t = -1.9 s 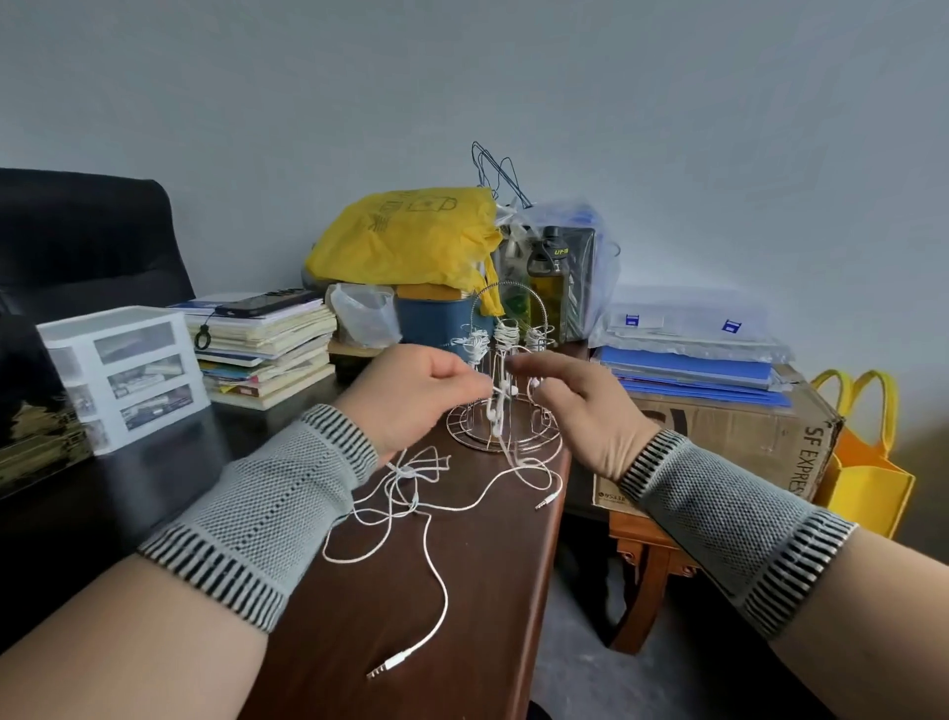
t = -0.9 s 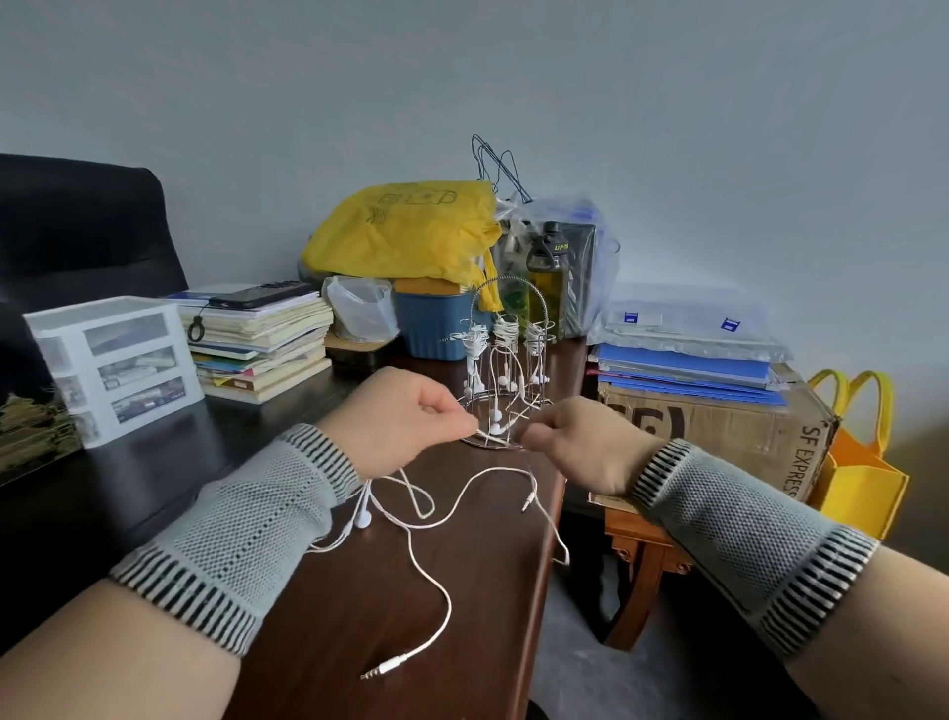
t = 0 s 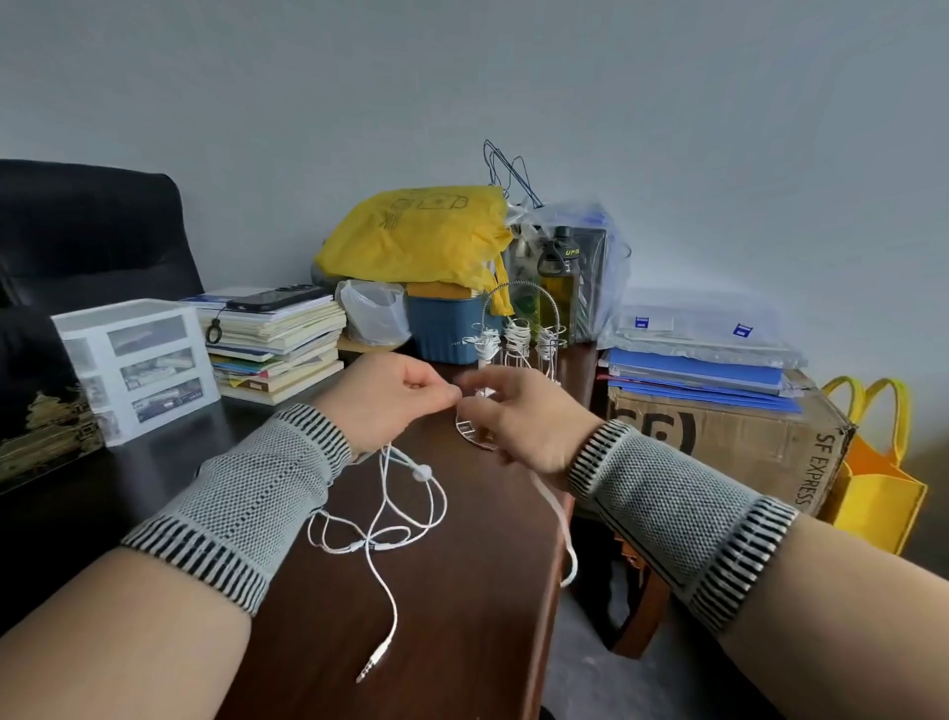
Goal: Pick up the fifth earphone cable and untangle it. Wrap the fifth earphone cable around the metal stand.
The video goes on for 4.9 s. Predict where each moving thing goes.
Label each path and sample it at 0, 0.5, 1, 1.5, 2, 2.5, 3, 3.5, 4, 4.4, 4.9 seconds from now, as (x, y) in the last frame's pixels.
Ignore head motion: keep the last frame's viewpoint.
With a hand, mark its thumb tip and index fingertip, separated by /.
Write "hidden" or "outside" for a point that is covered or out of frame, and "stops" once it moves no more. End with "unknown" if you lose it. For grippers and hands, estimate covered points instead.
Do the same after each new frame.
white wired earphones: (458, 395) (465, 393) (468, 383) (557, 417) (574, 432) (564, 394) (532, 358) (523, 327) (514, 328) (511, 326) (513, 387)
white wired earphones: (378, 523) (319, 521) (317, 550) (287, 491) stops
left hand: (462, 386)/(455, 404) (370, 385)/(367, 405) (431, 385)/(433, 402) (478, 380)/(477, 394) (517, 375)/(517, 380) (506, 371)/(507, 374) (492, 356)/(505, 355) (519, 364)/(510, 378) (510, 365)/(501, 370) (522, 364)/(518, 377) (517, 428)/(520, 434)
right hand: (458, 402)/(448, 396) (580, 378)/(584, 413) (497, 377)/(501, 403) (555, 413)/(573, 440) (589, 461)/(618, 469) (587, 413)/(589, 432) (550, 309)/(561, 328) (535, 260)/(540, 282) (518, 270)/(524, 287) (519, 271)/(521, 290) (542, 310)/(535, 329)

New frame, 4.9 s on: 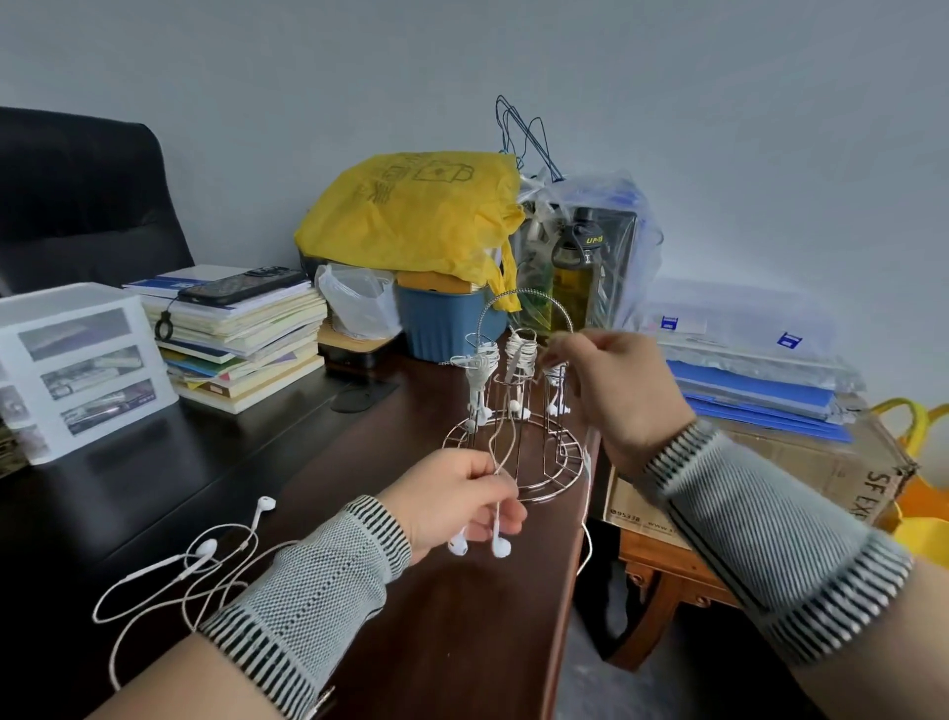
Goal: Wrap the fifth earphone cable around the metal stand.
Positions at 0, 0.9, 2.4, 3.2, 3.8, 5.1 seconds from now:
white wired earphones: (507, 438) (508, 470) (513, 425) (533, 405) (560, 408) (556, 440)
left hand: (510, 486)/(513, 497) (519, 410)/(518, 437) (500, 419)/(513, 437) (501, 397)/(494, 383) (530, 402)/(538, 401) (539, 406)/(546, 415)
right hand: (551, 340)/(539, 366) (523, 500)/(514, 517) (529, 416)/(536, 444) (548, 407)/(555, 428) (586, 409)/(590, 430) (567, 451)/(562, 469)

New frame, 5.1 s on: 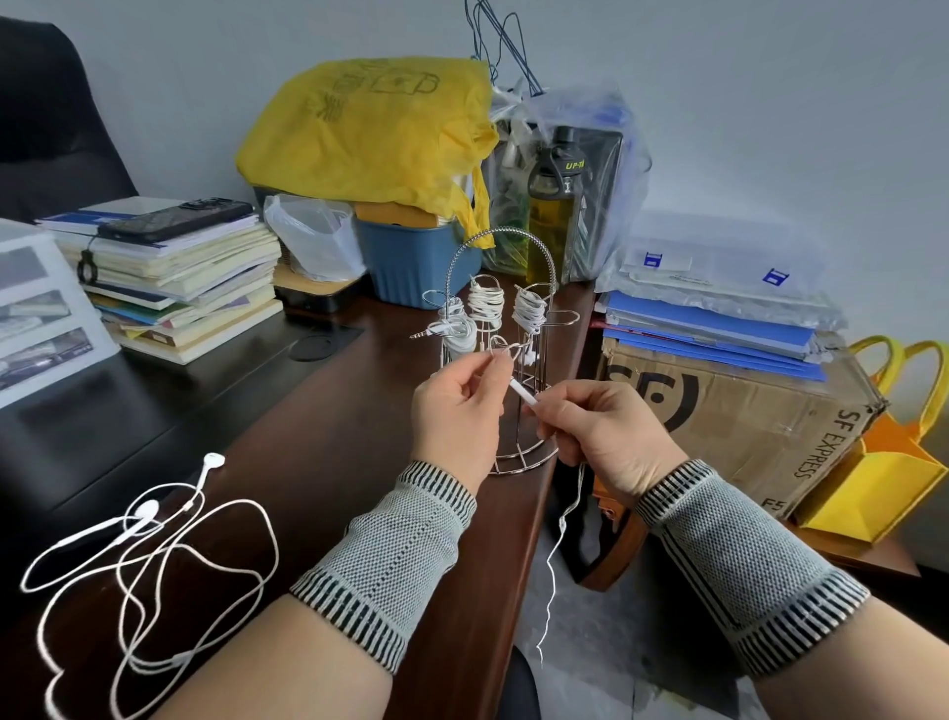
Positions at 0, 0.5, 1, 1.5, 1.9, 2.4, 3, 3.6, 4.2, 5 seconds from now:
white wired earphones: (520, 389) (517, 367) (515, 376) (512, 380) (513, 376) (514, 375) (505, 368) (507, 363) (508, 367) (512, 377)
left hand: (503, 353)/(511, 362) (483, 345)/(502, 369) (499, 368)/(511, 384) (494, 373)/(506, 371) (498, 372)/(519, 382) (514, 395)/(531, 403) (521, 396)/(533, 417) (502, 358)/(514, 360) (496, 354)/(507, 353) (501, 350)/(507, 352)
right hand: (532, 400)/(526, 419) (539, 370)/(537, 388) (530, 387)/(523, 399) (531, 396)/(515, 398) (522, 391)/(518, 398) (523, 386)/(529, 395) (504, 372)/(502, 386) (499, 370)/(498, 399) (498, 375)/(503, 406) (515, 391)/(511, 399)

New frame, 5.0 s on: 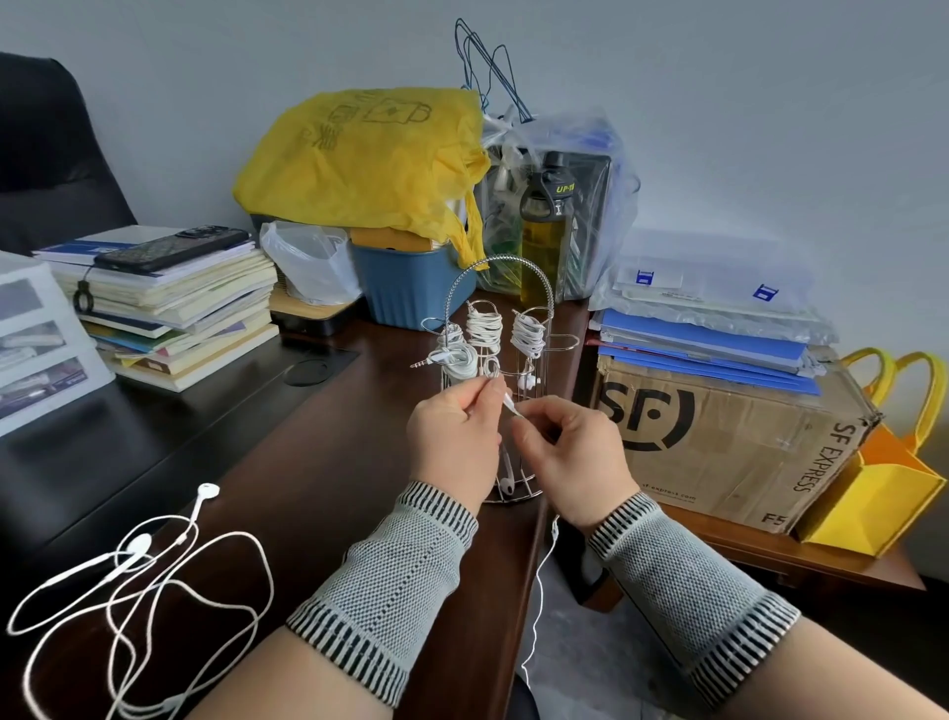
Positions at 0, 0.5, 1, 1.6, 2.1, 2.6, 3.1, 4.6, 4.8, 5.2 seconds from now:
left hand: (496, 374)/(502, 375) (499, 374)/(511, 386) (502, 378)/(507, 388) (511, 380)/(514, 386) (521, 390)/(536, 395) (519, 393)/(522, 402) (496, 374)/(503, 376) (513, 411)/(517, 434) (518, 424)/(530, 436) (516, 430)/(524, 448)
right hand: (511, 414)/(507, 423) (492, 422)/(493, 431) (517, 426)/(521, 448) (522, 424)/(530, 450) (519, 416)/(535, 449) (515, 427)/(527, 457) (520, 429)/(529, 451) (523, 433)/(518, 451) (517, 445)/(521, 455) (510, 439)/(525, 452)

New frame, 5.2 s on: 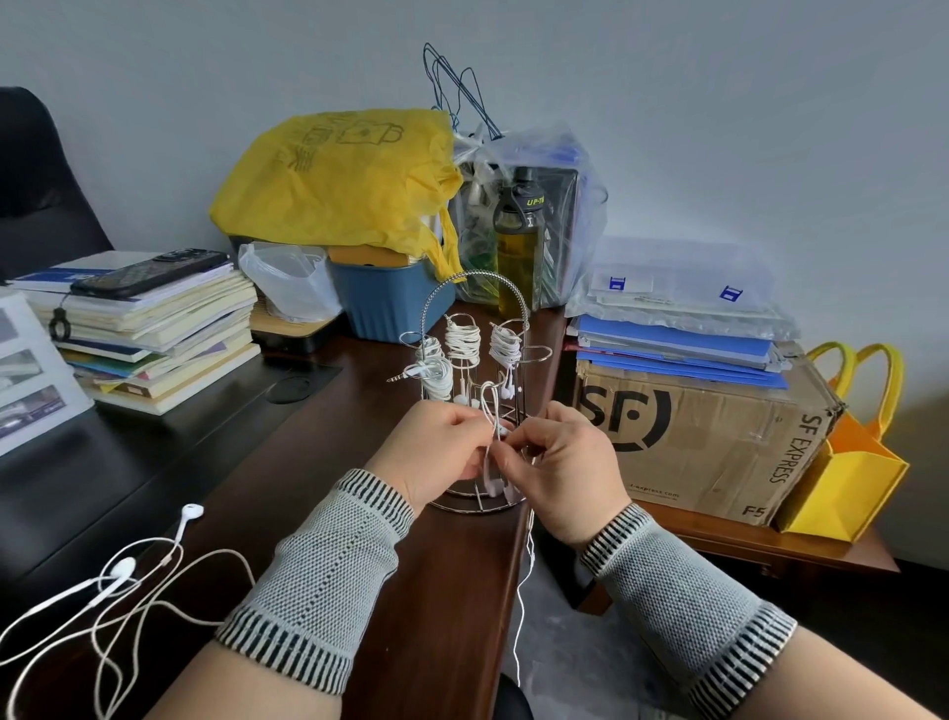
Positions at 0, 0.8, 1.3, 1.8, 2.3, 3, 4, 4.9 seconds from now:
white wired earphones: (494, 419) (488, 420) (482, 405) (484, 390) (482, 399) (502, 410) (496, 392) (486, 390)
left hand: (493, 435)/(502, 452) (502, 427)/(503, 442) (483, 405)/(487, 400) (474, 387)/(482, 404) (481, 381)/(474, 381) (486, 389)/(499, 410) (488, 392)/(501, 416) (487, 393)/(498, 404)
right hand: (488, 444)/(503, 456) (496, 431)/(486, 415) (492, 434)/(493, 443) (500, 394)/(505, 410) (495, 421)/(505, 438) (553, 420)/(547, 421) (470, 337)/(487, 349) (492, 372)/(485, 379)

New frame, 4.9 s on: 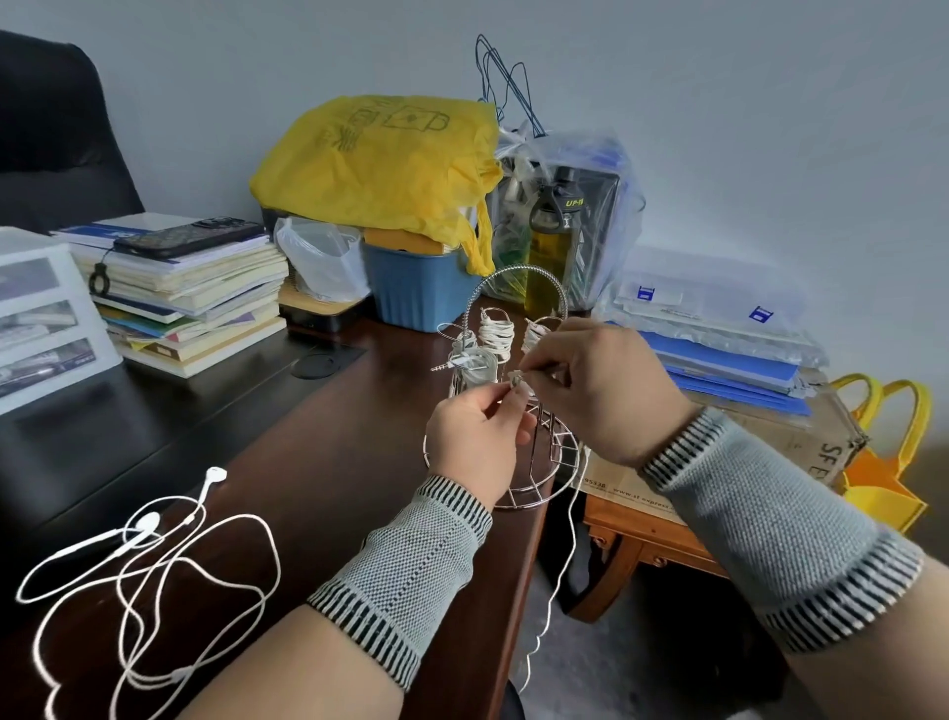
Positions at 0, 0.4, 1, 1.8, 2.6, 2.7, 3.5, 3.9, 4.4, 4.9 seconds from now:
white wired earphones: (520, 384) (524, 386) (531, 388) (531, 388) (531, 385) (531, 385) (529, 384) (529, 385) (530, 381) (544, 551)
left hand: (519, 387)/(529, 399) (514, 395)/(533, 410) (525, 391)/(539, 399) (519, 387)/(534, 398) (521, 389)/(535, 410) (521, 389)/(535, 406) (518, 390)/(529, 398) (516, 386)/(526, 397) (520, 384)/(531, 396) (504, 406)/(525, 422)
right hand: (530, 367)/(521, 373) (523, 409)/(508, 404) (547, 405)/(551, 414) (531, 338)/(537, 355) (542, 404)/(534, 400) (539, 404)/(529, 399) (559, 397)/(560, 407) (596, 406)/(600, 421) (523, 333)/(539, 334) (513, 401)/(517, 404)

